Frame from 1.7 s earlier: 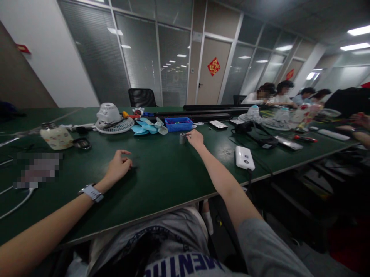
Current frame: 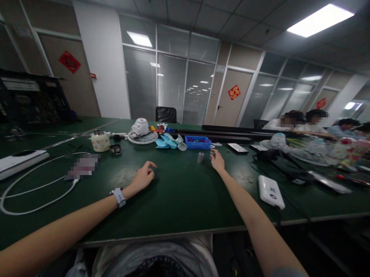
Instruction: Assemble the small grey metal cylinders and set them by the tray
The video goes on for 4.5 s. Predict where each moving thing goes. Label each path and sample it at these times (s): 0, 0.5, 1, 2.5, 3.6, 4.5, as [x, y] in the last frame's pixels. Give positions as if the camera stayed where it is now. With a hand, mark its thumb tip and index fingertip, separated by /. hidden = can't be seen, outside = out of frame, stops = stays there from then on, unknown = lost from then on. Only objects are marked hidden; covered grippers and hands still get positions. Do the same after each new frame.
small grey metal cylinder: [200, 158] [200, 158] [190, 160] [175, 171] stops
left hand: [153, 173]/[156, 168] [152, 173]/[155, 167] [155, 170]/[158, 164] [158, 179]/[157, 171] [158, 178]/[158, 170] [149, 163]/[153, 166]
right hand: [213, 156]/[213, 150] [202, 155]/[208, 149] [185, 163]/[189, 155] [170, 176]/[173, 164] [170, 174]/[173, 164] [171, 175]/[175, 173]

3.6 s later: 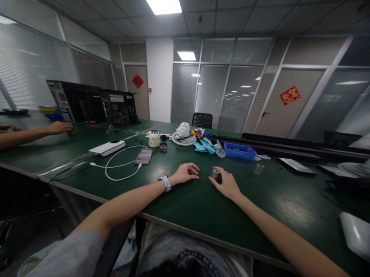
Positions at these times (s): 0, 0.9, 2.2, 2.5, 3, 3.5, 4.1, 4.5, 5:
small grey metal cylinder: [216, 175] [215, 175] [251, 168] stops
left hand: [200, 179]/[199, 171] [192, 163]/[194, 166] [194, 164]/[195, 167] [193, 163]/[194, 166] stops
right hand: [211, 177]/[214, 168] [211, 179]/[215, 178] [246, 168]/[252, 170] [242, 165]/[253, 159] [195, 188]/[193, 176] [196, 185]/[194, 175] [252, 163]/[251, 159] stops

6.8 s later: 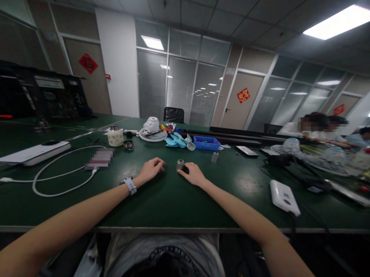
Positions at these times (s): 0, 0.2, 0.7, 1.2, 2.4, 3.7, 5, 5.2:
left hand: [164, 163]/[164, 165] [165, 163]/[165, 166] [165, 164]/[165, 166] [166, 165]/[166, 166] [182, 171]/[187, 160] [179, 164]/[183, 157] [166, 159]/[167, 158] [157, 160]/[161, 160]

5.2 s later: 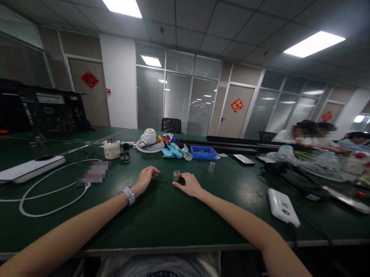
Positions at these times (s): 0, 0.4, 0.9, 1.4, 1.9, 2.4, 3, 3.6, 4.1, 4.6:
small grey metal cylinder: [176, 176] [180, 178] [226, 165] [220, 168] stops
left hand: [154, 172]/[157, 172] [152, 177]/[154, 176] [153, 178]/[155, 177] [154, 179]/[157, 179] stops
right hand: [173, 184]/[178, 180] [177, 184]/[182, 180] [222, 165]/[226, 167] [217, 170]/[223, 171] [173, 189]/[170, 179] [176, 183]/[175, 171] [219, 166]/[221, 161] [217, 167]/[219, 163] [207, 169]/[208, 164] [204, 171]/[204, 167]

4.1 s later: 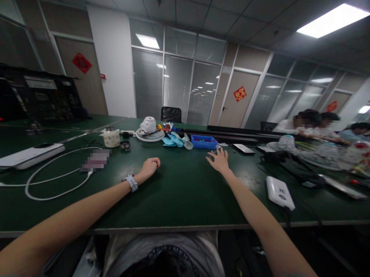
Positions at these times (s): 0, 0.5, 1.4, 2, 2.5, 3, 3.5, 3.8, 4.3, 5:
small grey metal cylinder: [210, 156] [209, 156] [192, 160] [177, 163] [178, 164] [202, 154] [207, 155] [210, 156] stops
left hand: [155, 166]/[158, 168] [155, 166]/[159, 168] [174, 164]/[180, 159] [168, 172]/[172, 169] [160, 160]/[163, 162] [162, 161]/[165, 163] [162, 161]/[165, 163] [160, 160]/[163, 162] stops
right hand: [207, 157]/[209, 153] [205, 159]/[205, 156] [173, 177]/[171, 171] [175, 176]/[170, 167] [175, 171]/[177, 157] [200, 157]/[202, 152] [202, 154]/[207, 146] [169, 177]/[166, 168] [183, 166]/[181, 157] [208, 155]/[209, 149]

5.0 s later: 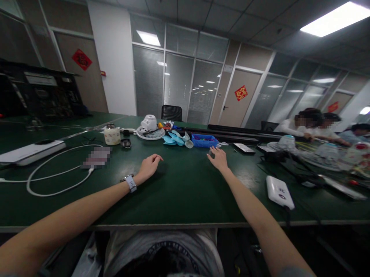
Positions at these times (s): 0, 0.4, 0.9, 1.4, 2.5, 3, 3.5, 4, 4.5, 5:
small grey metal cylinder: hidden hidden [221, 154] [202, 154] [177, 164] [183, 161] [226, 154] [223, 156] [223, 156] hidden
left hand: [159, 158]/[162, 161] [159, 159]/[163, 161] [160, 159]/[163, 162] [162, 158]/[165, 160] [168, 166]/[165, 159] [159, 162]/[163, 162] stops
right hand: [208, 155]/[210, 148] [209, 155]/[210, 149] [218, 154]/[220, 149] [197, 154]/[199, 147] [173, 170]/[175, 155] [179, 166]/[182, 156] [221, 154]/[228, 149] [218, 151]/[228, 142] [165, 183]/[162, 173] [206, 151]/[206, 146]

